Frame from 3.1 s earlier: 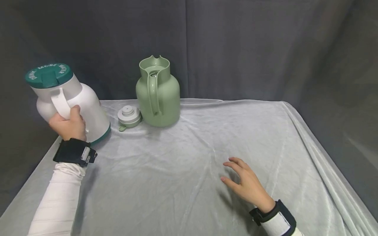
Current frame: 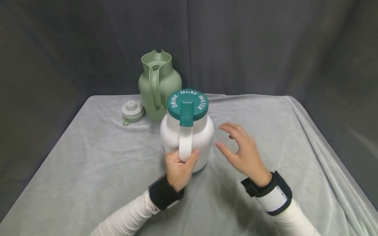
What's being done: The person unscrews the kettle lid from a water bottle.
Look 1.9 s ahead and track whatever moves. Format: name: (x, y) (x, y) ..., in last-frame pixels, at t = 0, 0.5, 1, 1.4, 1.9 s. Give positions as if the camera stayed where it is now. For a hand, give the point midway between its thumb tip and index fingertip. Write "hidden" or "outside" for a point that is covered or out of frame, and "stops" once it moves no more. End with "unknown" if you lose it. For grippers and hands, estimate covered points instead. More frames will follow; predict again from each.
left hand: (196, 155) (200, 161) stops
right hand: (216, 135) (184, 126) (188, 126) (191, 126) (191, 125)

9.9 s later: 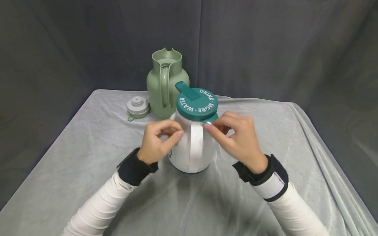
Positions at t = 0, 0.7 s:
left hand: (184, 131) (186, 83)
right hand: (210, 129) (187, 153)

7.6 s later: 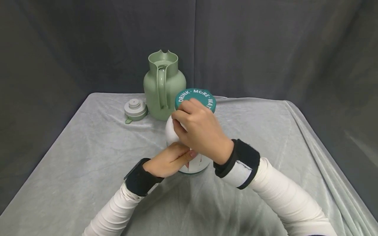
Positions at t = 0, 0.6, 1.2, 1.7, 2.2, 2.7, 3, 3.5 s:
right hand: (178, 118) (186, 122) (194, 123) (203, 123) (217, 118) (220, 113) (200, 107) (184, 106)

